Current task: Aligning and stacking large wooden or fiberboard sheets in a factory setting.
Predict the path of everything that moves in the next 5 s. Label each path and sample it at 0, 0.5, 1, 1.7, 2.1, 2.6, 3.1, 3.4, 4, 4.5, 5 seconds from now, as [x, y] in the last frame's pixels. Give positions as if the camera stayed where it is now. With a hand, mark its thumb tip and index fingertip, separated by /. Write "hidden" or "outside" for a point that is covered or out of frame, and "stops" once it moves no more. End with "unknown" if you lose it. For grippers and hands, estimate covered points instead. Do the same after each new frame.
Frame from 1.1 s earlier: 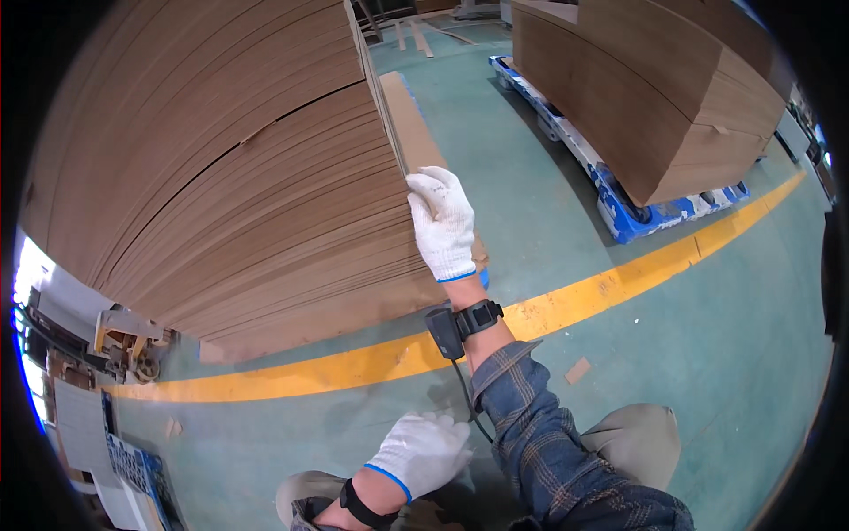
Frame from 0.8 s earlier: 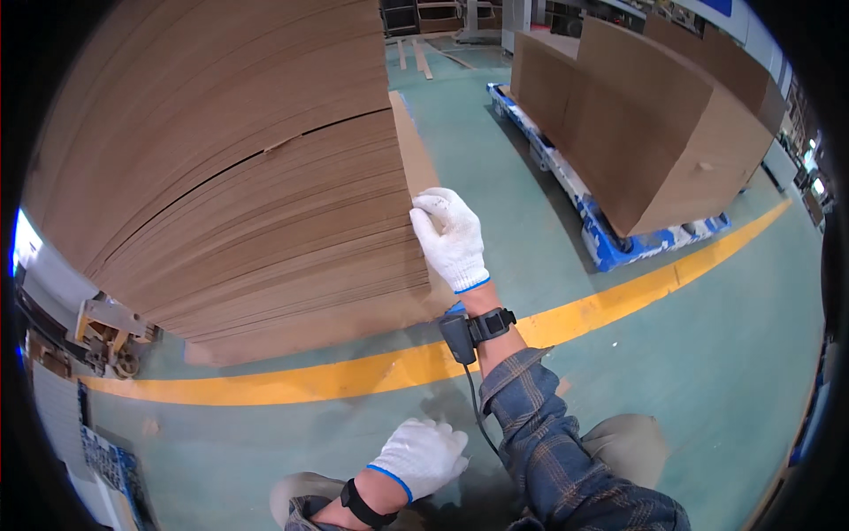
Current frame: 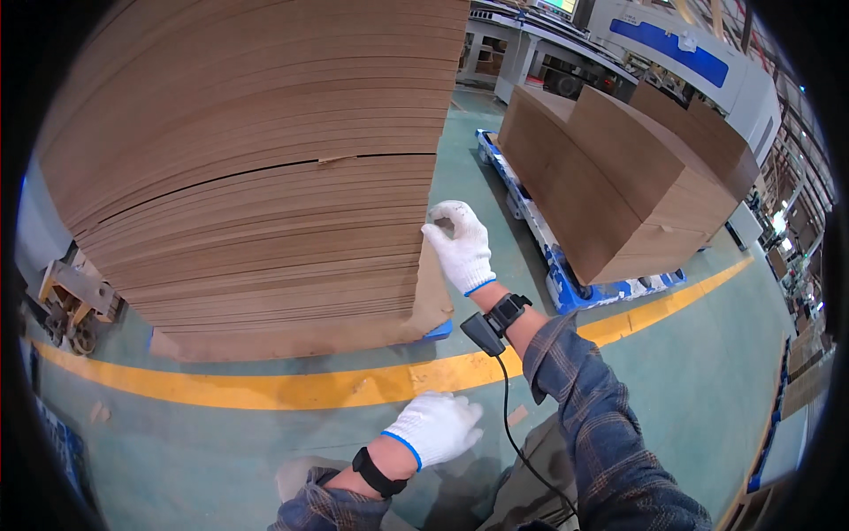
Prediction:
left hand: [475, 431]/[463, 421] [460, 426]/[448, 418] [450, 422]/[436, 415] [450, 425]/[436, 417] [449, 425]/[434, 418] [448, 424]/[435, 414] [448, 420]/[438, 408] [453, 417]/[444, 405] stops
right hand: [426, 228]/[432, 217] [427, 222]/[430, 218] [425, 208]/[429, 217] [434, 193]/[434, 191] [428, 184]/[436, 197] [433, 180]/[439, 164] [441, 168]/[438, 171] [441, 155]/[447, 175] [439, 151]/[448, 135] [450, 117]/[449, 144] [449, 117]/[457, 104]

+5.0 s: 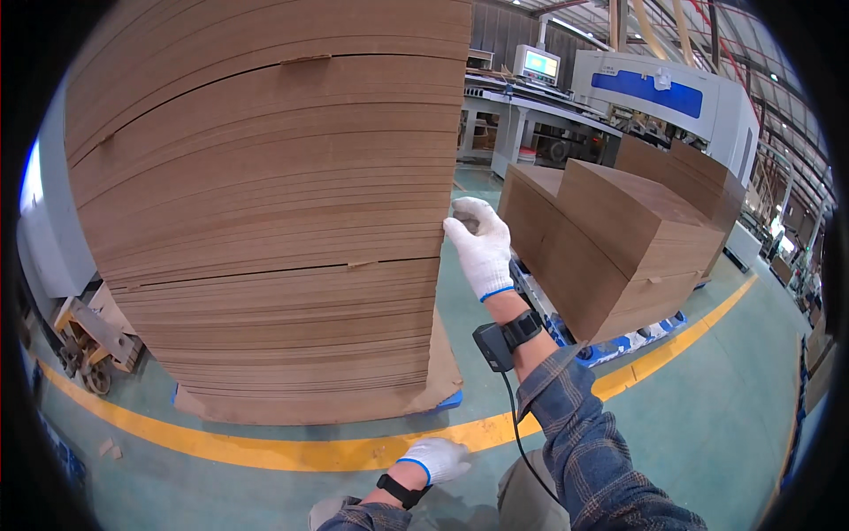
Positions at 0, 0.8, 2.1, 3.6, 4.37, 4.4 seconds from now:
left hand: [465, 466]/[456, 460] [462, 463]/[454, 456] [464, 460]/[455, 455] [453, 458]/[447, 453] [456, 451]/[450, 445] [456, 451]/[450, 444]
right hand: [447, 221]/[454, 208] [451, 197]/[452, 215] [453, 159]/[457, 184] [460, 127]/[468, 114] [465, 97]/[465, 119] [464, 97]/[465, 118]

